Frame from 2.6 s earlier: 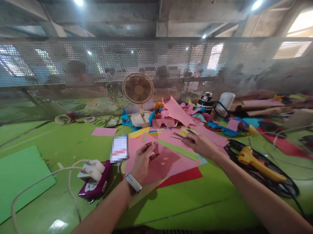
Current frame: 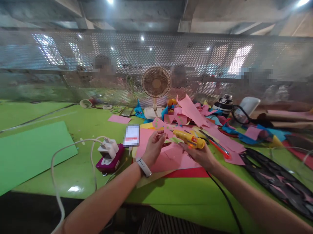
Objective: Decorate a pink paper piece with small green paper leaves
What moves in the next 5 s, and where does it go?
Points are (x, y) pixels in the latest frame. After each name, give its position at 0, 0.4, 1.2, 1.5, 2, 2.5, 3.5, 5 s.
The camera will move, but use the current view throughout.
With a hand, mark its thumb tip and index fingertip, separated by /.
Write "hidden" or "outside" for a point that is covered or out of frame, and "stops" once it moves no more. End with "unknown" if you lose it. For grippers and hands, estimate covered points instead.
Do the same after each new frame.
yellow hot glue gun: (190, 138) (190, 140) (190, 140) (190, 140) (190, 140) (190, 140) (190, 140) (217, 143)
right hand: (180, 144)/(181, 145) (180, 145)/(180, 147) (180, 146)/(180, 146) (181, 145)/(180, 146) (181, 145)/(179, 143) (182, 146)/(180, 145) (182, 146)/(181, 146) (214, 152)/(218, 149)

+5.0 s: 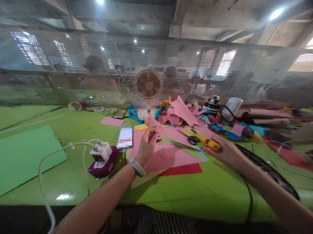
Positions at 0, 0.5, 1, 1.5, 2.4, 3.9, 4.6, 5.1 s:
yellow hot glue gun: (205, 140) (230, 153) (256, 168) stops
metal tweezers: (185, 146) (185, 146) (185, 146) (187, 138) (171, 139) stops
left hand: (159, 133)/(158, 132) (155, 132)/(154, 130) (153, 132)/(152, 130) (153, 132)/(153, 131) (153, 133)/(152, 132) stops

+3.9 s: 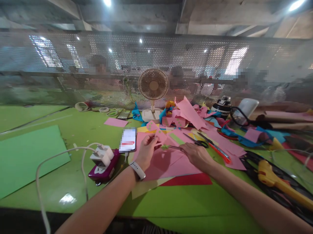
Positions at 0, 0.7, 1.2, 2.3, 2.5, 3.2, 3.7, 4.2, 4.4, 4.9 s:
pink paper piece with green leaves: (155, 129) (155, 130) (155, 130) (155, 131) (156, 131) (157, 132) (159, 131) stops
left hand: (159, 137)/(158, 137) (159, 137)/(158, 137) (159, 137)/(159, 138) (160, 138)/(159, 138) (160, 138)/(159, 138) (162, 140)/(160, 138) (165, 141)/(163, 138) (168, 142)/(168, 140) stops

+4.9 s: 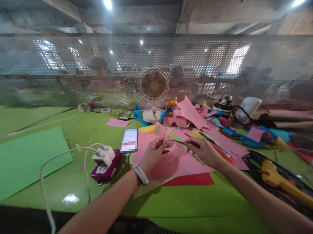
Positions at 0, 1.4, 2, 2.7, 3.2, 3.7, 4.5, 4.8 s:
pink paper piece with green leaves: (162, 132) (162, 133) (162, 133) (165, 135) (168, 137) (167, 138) (164, 135) (164, 135)
left hand: (168, 142)/(170, 142) (169, 142)/(170, 143) (170, 142)/(170, 143) (171, 144)/(172, 142) (175, 147)/(174, 146) (174, 147)/(170, 142) stops
right hand: (187, 144)/(184, 146) (189, 144)/(184, 144) (188, 145)/(184, 146) (181, 145)/(181, 144) (181, 147)/(184, 151) (187, 140)/(186, 145) (186, 144)/(188, 146) (186, 144)/(189, 146)

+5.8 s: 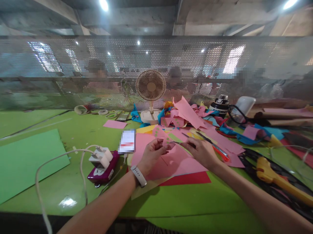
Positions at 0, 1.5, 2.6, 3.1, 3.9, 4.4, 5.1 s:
pink paper piece with green leaves: (161, 135) (161, 135) (161, 135) (168, 139) stops
left hand: (170, 146)/(167, 143) (170, 145)/(169, 144) (169, 145)/(168, 143) (173, 147)/(174, 146) (173, 147)/(175, 147) (172, 148)/(173, 148) (173, 149)/(173, 150)
right hand: (182, 144)/(188, 150) (182, 144)/(188, 150) (182, 144)/(189, 149) (179, 147)/(180, 149) (178, 148)/(179, 151) (179, 147)/(182, 152) (178, 150)/(180, 153)

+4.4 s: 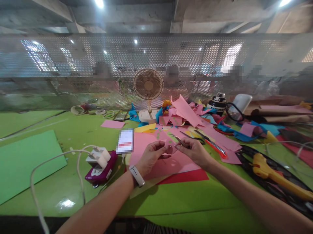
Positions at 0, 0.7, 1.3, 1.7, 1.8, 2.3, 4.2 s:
pink paper piece with green leaves: (165, 138) (163, 139) (164, 138) (150, 130) (149, 130) (150, 130) (153, 131)
metal tweezers: (179, 140) (177, 141) (183, 139) (185, 136) (183, 140) (180, 159) (180, 159)
left hand: (169, 146)/(171, 146) (170, 148)/(171, 149) (170, 148)/(171, 147) (157, 137)/(159, 137) (157, 137)/(158, 137) (159, 138)/(159, 137) (160, 140)/(162, 138)
right hand: (176, 146)/(180, 150) (175, 148)/(178, 152) (177, 145)/(179, 149) (184, 140)/(186, 143) (184, 143)/(186, 146) (188, 143)/(189, 146) unknown

